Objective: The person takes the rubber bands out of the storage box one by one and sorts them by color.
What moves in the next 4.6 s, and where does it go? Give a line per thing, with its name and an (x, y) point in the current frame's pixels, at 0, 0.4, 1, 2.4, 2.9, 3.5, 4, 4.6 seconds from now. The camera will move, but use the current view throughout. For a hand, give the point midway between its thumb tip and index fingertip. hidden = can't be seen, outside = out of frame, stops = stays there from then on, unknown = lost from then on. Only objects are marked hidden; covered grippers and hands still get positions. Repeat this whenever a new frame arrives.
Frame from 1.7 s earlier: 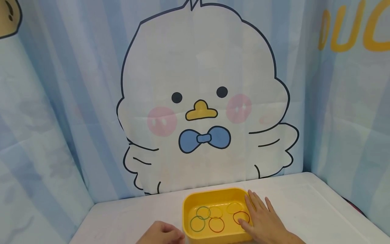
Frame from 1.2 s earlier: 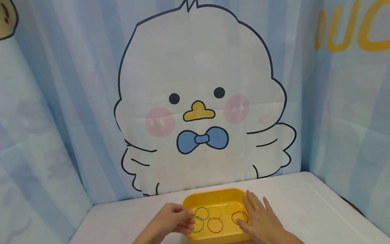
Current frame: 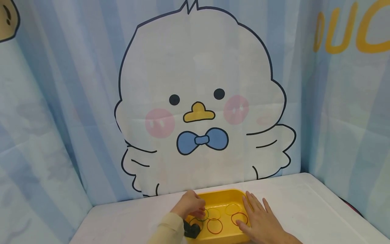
left hand: (204, 202) (203, 202) (204, 207) (206, 209) (208, 208) (212, 209) (215, 206) (215, 205)

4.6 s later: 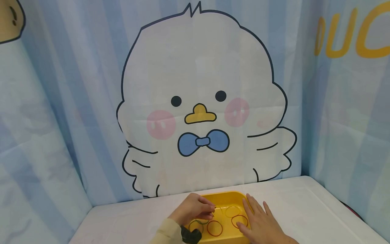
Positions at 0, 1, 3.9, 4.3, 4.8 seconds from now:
yellow rubber band: (216, 214) (219, 227) hidden hidden hidden
left hand: (215, 207) (222, 219) unknown

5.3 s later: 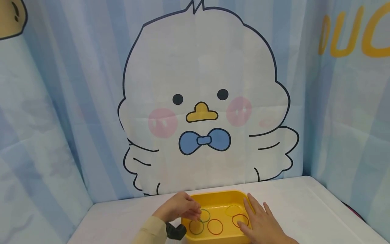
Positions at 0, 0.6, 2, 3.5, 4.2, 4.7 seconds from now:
green rubber band: (196, 226) hidden (205, 220) stops
left hand: (201, 206) (203, 216) (205, 203) (204, 214) stops

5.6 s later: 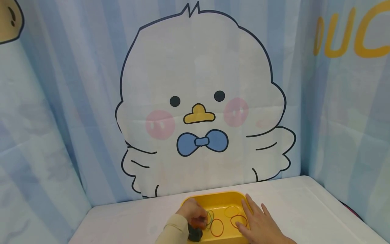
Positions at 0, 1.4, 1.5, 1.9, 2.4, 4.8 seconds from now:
green rubber band: (207, 221) (207, 217) (206, 216) (206, 223) (201, 229) hidden
left hand: (208, 216) (208, 207) (208, 208) (204, 212) (200, 219) unknown

